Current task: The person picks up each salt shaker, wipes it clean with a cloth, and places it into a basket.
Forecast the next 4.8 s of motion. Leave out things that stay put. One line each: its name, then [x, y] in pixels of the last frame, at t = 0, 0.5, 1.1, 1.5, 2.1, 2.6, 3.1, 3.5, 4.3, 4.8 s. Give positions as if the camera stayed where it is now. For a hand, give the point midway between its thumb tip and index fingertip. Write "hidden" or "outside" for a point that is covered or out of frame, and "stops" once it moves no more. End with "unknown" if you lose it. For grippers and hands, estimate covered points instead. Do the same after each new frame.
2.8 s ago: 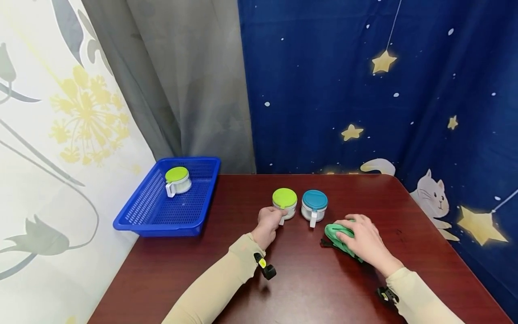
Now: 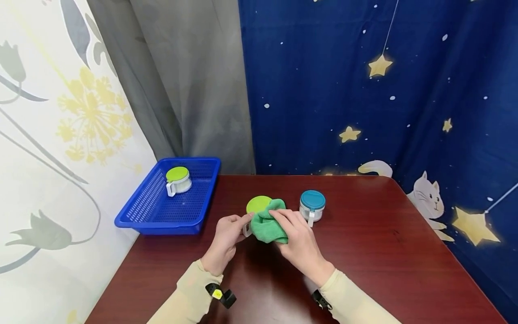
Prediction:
white salt shaker with green lid: [257, 211] [255, 213] [250, 216] [253, 218] [260, 216] [263, 219] [266, 219] [267, 219] [268, 216] [269, 214]
green cloth: [270, 223] [266, 235] [268, 225] [273, 222] [281, 228] [288, 222] [293, 212] [293, 216] stops
left hand: [245, 222] [239, 220] [236, 224] [238, 225] [244, 223] [247, 226] [250, 226] [249, 225] [254, 224] [255, 224]
right hand: [268, 224] [265, 236] [269, 225] [274, 220] [285, 226] [292, 219] [293, 208] stops

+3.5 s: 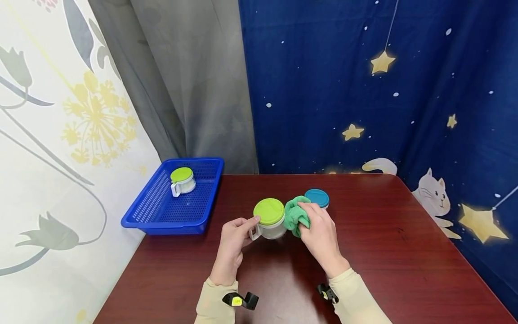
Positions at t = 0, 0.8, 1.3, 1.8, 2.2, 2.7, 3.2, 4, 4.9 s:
white salt shaker with green lid: [270, 218] [271, 215] [272, 213] [273, 212] [279, 221] [288, 229] [280, 222] [289, 229] [283, 220]
green cloth: [296, 215] [298, 217] [298, 215] [299, 216] [307, 199] [307, 201] [309, 218] [314, 218] [310, 201]
left hand: [252, 224] [256, 224] [258, 224] [257, 223] [256, 227] [267, 238] [261, 232] [267, 240] [270, 234]
right hand: [295, 212] [295, 212] [295, 211] [295, 211] [303, 198] [304, 199] [301, 213] [307, 215] [306, 204]

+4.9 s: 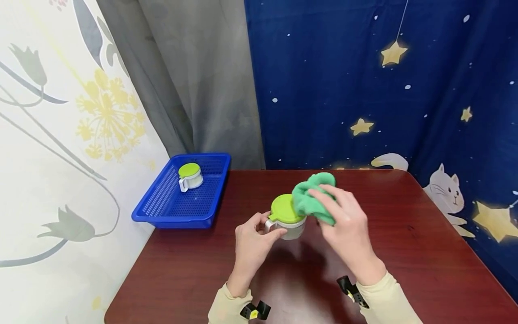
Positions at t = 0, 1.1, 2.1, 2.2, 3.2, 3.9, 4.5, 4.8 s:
white salt shaker with green lid: [287, 217] [281, 217] [279, 228] [279, 228] [282, 217] [288, 224] [281, 215] [272, 208]
green cloth: [314, 198] [297, 193] [278, 203] [278, 203] [289, 192] [281, 196] [291, 193] [292, 195]
left hand: [274, 230] [271, 229] [266, 224] [267, 224] [272, 219] [278, 224] [271, 220] [262, 214]
right hand: [311, 202] [293, 201] [271, 214] [273, 213] [284, 198] [274, 203] [286, 199] [286, 202]

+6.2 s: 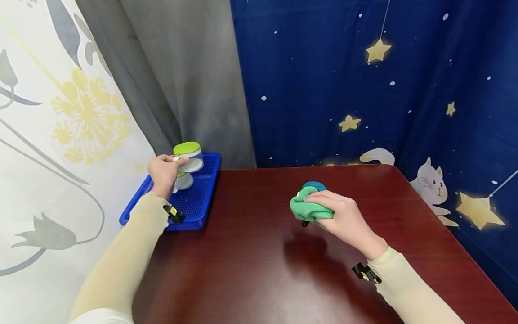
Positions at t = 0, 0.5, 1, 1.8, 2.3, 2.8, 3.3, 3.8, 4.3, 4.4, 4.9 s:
white salt shaker with green lid: [189, 157] [197, 174] [198, 177] stops
white salt shaker with blue lid: [315, 187] [315, 187] [315, 187] [315, 187] [315, 187] [315, 187] [315, 187] [319, 194] [320, 196] stops
green cloth: [308, 206] [310, 208] [309, 210] [303, 212] [310, 210] [327, 210] [347, 215] [354, 216] [356, 218] [357, 217] [338, 204]
left hand: [177, 162] [186, 175] [187, 180] [186, 184] [195, 164] [257, 181] [308, 206] [314, 207] [310, 206] [308, 206] [302, 209]
right hand: [305, 209] [308, 211] [307, 212] [301, 213] [308, 212] [324, 211] [345, 215] [352, 218] [354, 219] [354, 218] [333, 210]

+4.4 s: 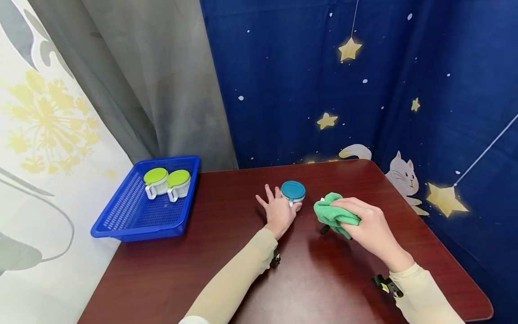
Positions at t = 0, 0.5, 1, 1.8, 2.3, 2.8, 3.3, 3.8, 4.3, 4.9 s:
white salt shaker with blue lid: [293, 195] [286, 198] [275, 201] [265, 204] [265, 208] [261, 204] [259, 203] stops
green cloth: [333, 213] [315, 201] [298, 214] [296, 221] [296, 221] [292, 210] [285, 210] [285, 207] [285, 207] [284, 221]
left hand: [289, 205] [282, 208] [273, 220] [264, 226] [260, 212] [256, 212] [253, 209] [256, 210] [255, 211] [244, 212]
right hand: [332, 214] [311, 207] [293, 223] [289, 227] [288, 227] [283, 216] [276, 216] [275, 213] [274, 214] [276, 228]

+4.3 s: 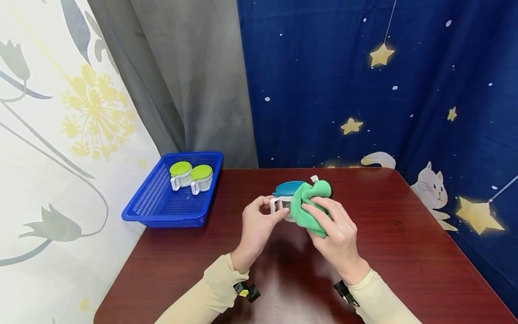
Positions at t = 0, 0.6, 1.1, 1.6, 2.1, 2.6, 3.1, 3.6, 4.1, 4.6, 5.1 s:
white salt shaker with blue lid: [288, 199] [286, 199] [286, 209] [286, 209] [284, 208] [292, 222] [289, 217] [282, 215] [295, 235] [296, 235] [290, 227]
green cloth: [310, 206] [308, 220] [317, 201] [313, 200] [312, 214] [314, 197] [310, 202] [308, 214] [305, 201] [297, 203] [314, 229]
left hand: [279, 209] [268, 208] [269, 215] [267, 215] [263, 215] [269, 228] [266, 224] [261, 222] [269, 237] [270, 238] [266, 233]
right hand: [299, 213] [300, 227] [312, 204] [307, 205] [306, 216] [315, 201] [306, 209] [303, 219] [306, 207] [299, 210] [295, 224]

